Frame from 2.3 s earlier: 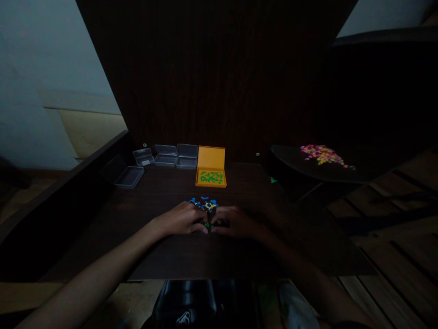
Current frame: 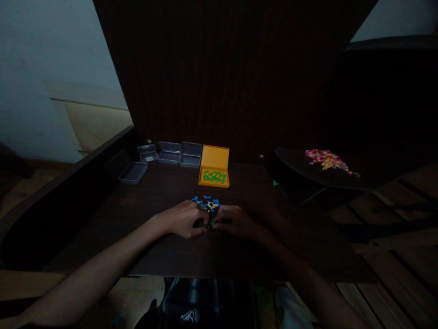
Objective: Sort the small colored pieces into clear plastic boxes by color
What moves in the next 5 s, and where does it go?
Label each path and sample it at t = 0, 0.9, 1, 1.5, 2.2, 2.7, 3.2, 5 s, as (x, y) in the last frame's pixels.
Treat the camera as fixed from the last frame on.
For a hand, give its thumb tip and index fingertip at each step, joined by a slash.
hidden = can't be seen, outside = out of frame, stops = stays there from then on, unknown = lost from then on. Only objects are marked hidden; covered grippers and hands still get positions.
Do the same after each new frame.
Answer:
left hand: (204, 231)/(206, 228) (206, 229)/(208, 232) (206, 228)/(208, 231) (205, 228)/(206, 227) (205, 228)/(208, 232) (206, 229)/(205, 231) (206, 229)/(205, 233) (210, 181)/(209, 182)
right hand: (214, 228)/(214, 225) (214, 228)/(213, 228) (214, 228)/(213, 227) (215, 228)/(211, 226) (215, 228)/(214, 229) (220, 216)/(221, 218) (223, 180)/(222, 182) (237, 179)/(234, 182)

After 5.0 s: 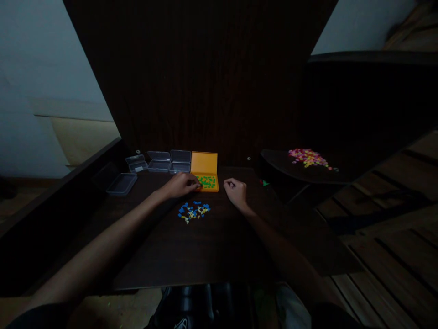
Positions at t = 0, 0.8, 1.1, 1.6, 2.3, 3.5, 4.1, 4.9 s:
left hand: (199, 186)/(198, 188) (199, 188)/(198, 190) (198, 189)/(198, 190) (194, 171)/(190, 175) (190, 190)/(191, 178) stops
right hand: (226, 183)/(223, 186) (224, 184)/(221, 187) (224, 185)/(221, 187) (224, 185)/(221, 187) (223, 177)/(222, 174) (217, 168)/(215, 166) stops

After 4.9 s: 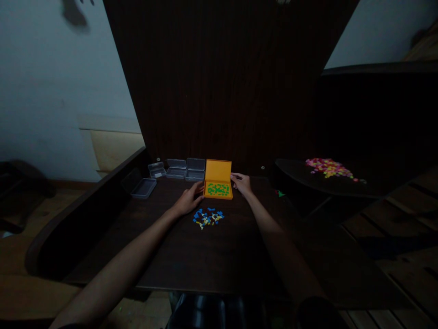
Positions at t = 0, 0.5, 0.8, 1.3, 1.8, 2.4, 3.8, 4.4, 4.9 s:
clear hinged plastic box: (195, 170) (195, 170) (195, 170) (195, 170) (194, 173) (194, 176) (195, 195) stops
pile of mixed blue and yellow pieces: (208, 218) (208, 218) (208, 218) (208, 218) (208, 218) (202, 222) (216, 242) stops
left hand: (204, 198)/(204, 184) (205, 193)/(208, 183) (202, 190)/(204, 182) (195, 184)/(199, 178) (193, 184)/(199, 182) (192, 188)/(197, 188) (190, 194)/(192, 187) (192, 211)/(186, 176) (196, 210)/(196, 190)
right hand: (230, 176)/(229, 175) (230, 174)/(229, 172) (233, 174)/(231, 174) (238, 180)/(234, 182) (214, 209)/(211, 204) (197, 235)/(187, 220) (218, 228)/(211, 213) (221, 217)/(213, 216) (220, 217)/(214, 219)

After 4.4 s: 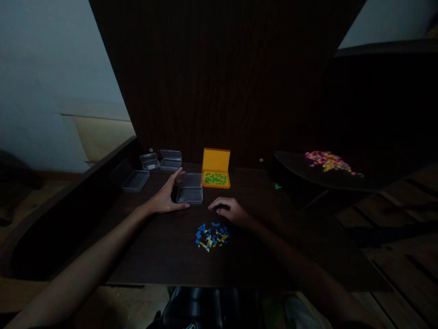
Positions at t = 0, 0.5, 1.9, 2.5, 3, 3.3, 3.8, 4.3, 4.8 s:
clear hinged plastic box: (190, 189) (192, 189) (195, 189) (209, 199) (206, 196) (203, 194) (200, 190) (196, 185) (195, 186)
left hand: (188, 205)/(182, 168) (192, 204)/(193, 183) (196, 205)/(189, 172) (210, 218)/(204, 181) (206, 216)/(198, 178) (204, 212)/(195, 176) (200, 209)/(190, 173) (198, 204)/(184, 170) (197, 203)/(191, 177)
right hand: (218, 211)/(210, 210) (217, 211)/(211, 213) (217, 206)/(217, 206) (213, 202)/(214, 199) (216, 200)/(215, 198) (217, 201)/(216, 195) (218, 203)/(218, 198) (213, 222)/(212, 222) (216, 223)/(214, 223)

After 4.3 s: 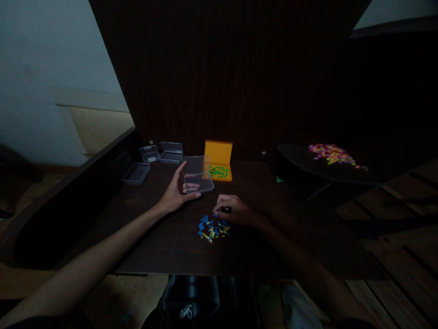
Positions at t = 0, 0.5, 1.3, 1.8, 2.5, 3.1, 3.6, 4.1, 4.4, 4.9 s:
left hand: (200, 196)/(185, 162) (199, 195)/(193, 169) (198, 194)/(195, 173) stops
right hand: (215, 214)/(213, 214) (217, 215)/(215, 215) (220, 213)/(220, 214) (224, 217)/(224, 217) (224, 213)/(224, 211) (222, 211)/(222, 211) (212, 215)/(208, 215) (213, 213)/(210, 213) stops

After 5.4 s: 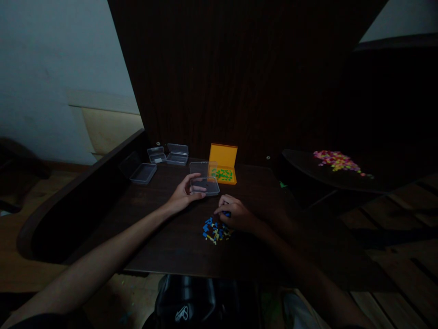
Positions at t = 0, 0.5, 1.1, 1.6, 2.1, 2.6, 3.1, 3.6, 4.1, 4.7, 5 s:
small dark piece: hidden hidden hidden hidden (219, 210) (222, 200) (215, 186) stops
right hand: (221, 213)/(214, 215) (215, 214)/(215, 214) (216, 212)/(216, 212) (215, 212)/(214, 212) (218, 212)/(218, 211) (222, 202)/(222, 202) (215, 188)/(215, 187) (217, 189)/(214, 186) (225, 212)/(223, 211) (224, 223)/(215, 219) (224, 222)/(216, 217)

